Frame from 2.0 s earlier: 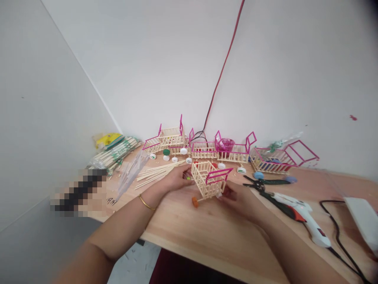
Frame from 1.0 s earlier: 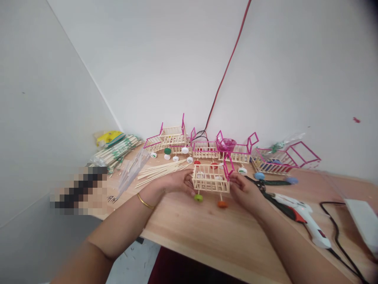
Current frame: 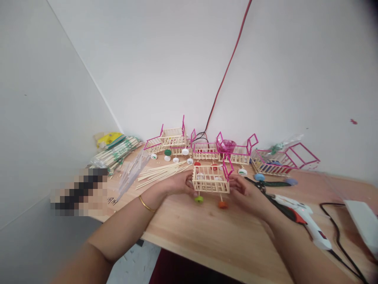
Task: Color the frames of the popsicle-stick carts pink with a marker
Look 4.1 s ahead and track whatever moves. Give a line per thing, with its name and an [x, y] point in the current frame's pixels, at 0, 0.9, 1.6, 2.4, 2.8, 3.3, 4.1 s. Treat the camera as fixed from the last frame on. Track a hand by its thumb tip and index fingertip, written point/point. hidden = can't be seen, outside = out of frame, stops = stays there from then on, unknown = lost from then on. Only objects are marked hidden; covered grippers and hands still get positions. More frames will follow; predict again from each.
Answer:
left hand: [197, 199]/[206, 179] [193, 198]/[201, 175] [194, 203]/[203, 180] [197, 206]/[205, 190] [199, 203]/[205, 186] [201, 193]/[201, 183] [199, 198]/[199, 187]
right hand: [228, 189]/[225, 180] [227, 188]/[224, 176] [225, 191]/[223, 175] [229, 185]/[229, 176] [228, 185]/[227, 177] [230, 180]/[231, 183] [236, 153]/[237, 162]

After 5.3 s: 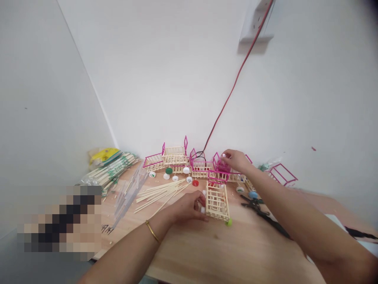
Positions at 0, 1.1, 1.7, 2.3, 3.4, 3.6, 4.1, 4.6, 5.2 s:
pink and white marker brush: [223, 160] hidden [247, 186] [246, 188] [247, 188] [248, 191] [247, 191] [249, 199] [250, 201]

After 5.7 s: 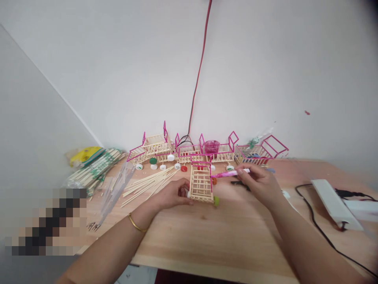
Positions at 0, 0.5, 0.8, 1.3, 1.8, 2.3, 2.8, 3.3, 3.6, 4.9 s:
pink and white marker brush: [231, 174] [230, 166] [231, 167] [232, 170] [231, 168] [232, 178] [230, 170] [231, 168] [228, 168] [229, 185]
right hand: [237, 170]/[236, 172] [239, 166]/[236, 165] [240, 166]/[237, 166] [239, 167]/[237, 169] [238, 169]/[236, 168] [237, 177]/[236, 177] [234, 171]/[233, 169] [237, 167]/[234, 165] [232, 168]/[229, 167] [234, 181]/[231, 183]

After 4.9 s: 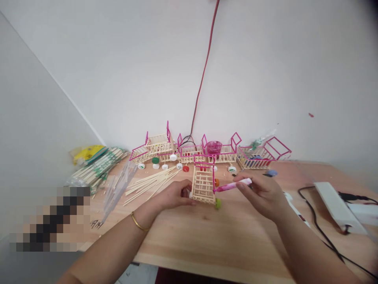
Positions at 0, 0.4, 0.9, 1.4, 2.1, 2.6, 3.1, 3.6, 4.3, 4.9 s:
pink and white marker brush: [233, 185] [235, 176] [235, 190] [236, 189] [236, 189] [236, 193] [236, 188] [238, 194] [234, 194] [233, 193]
right hand: [238, 182]/[234, 184] [242, 175]/[239, 173] [240, 185]/[238, 187] [241, 183]/[238, 185] [239, 186]/[234, 187] [240, 187]/[237, 190] [240, 186]/[238, 189] [242, 188]/[239, 190] [240, 189]/[238, 191] [239, 189]/[235, 191]

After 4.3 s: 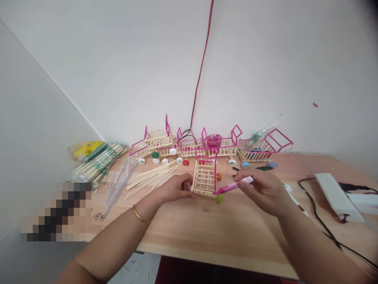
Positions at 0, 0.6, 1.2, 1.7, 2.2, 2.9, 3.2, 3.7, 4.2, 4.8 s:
wooden stick cart with pink handle and green, orange and white wheels: [205, 178] [205, 178] [205, 178] [204, 180] [202, 180] [200, 175] stops
pink and white marker brush: [234, 185] [232, 185] [239, 143] [226, 155] [223, 155] [223, 155] [231, 159] [245, 161] [244, 167] [239, 168]
left hand: [196, 198]/[195, 187] [196, 198]/[194, 187] [194, 200]/[197, 185] [191, 202]/[193, 191] [192, 206]/[195, 198] [194, 192]/[189, 196] [190, 177]/[177, 183] [192, 183]/[175, 152] [192, 190]/[189, 166] [185, 184]/[182, 182]
right hand: [240, 180]/[237, 183] [238, 180]/[234, 183] [234, 174]/[238, 156] [223, 201]/[223, 159] [221, 193]/[220, 160] [221, 172]/[219, 158] [234, 166]/[230, 157] [243, 164]/[246, 161] [242, 167]/[240, 164] [240, 168]/[237, 167]

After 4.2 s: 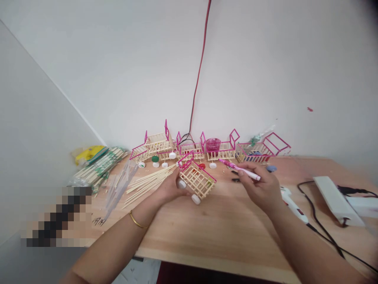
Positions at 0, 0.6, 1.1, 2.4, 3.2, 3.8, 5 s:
pink and white marker brush: [241, 170] [237, 172] [233, 173] [228, 185] [230, 178] [228, 187] [227, 184]
left hand: [191, 194]/[188, 170] [184, 188]/[181, 186] [185, 190]/[184, 185] [189, 184]/[184, 186] stops
right hand: [239, 171]/[238, 167] [237, 172]/[235, 170] [234, 172]/[233, 174] [228, 183]/[226, 186] [229, 177]/[227, 178] [227, 184]/[225, 188] [226, 182]/[224, 184]

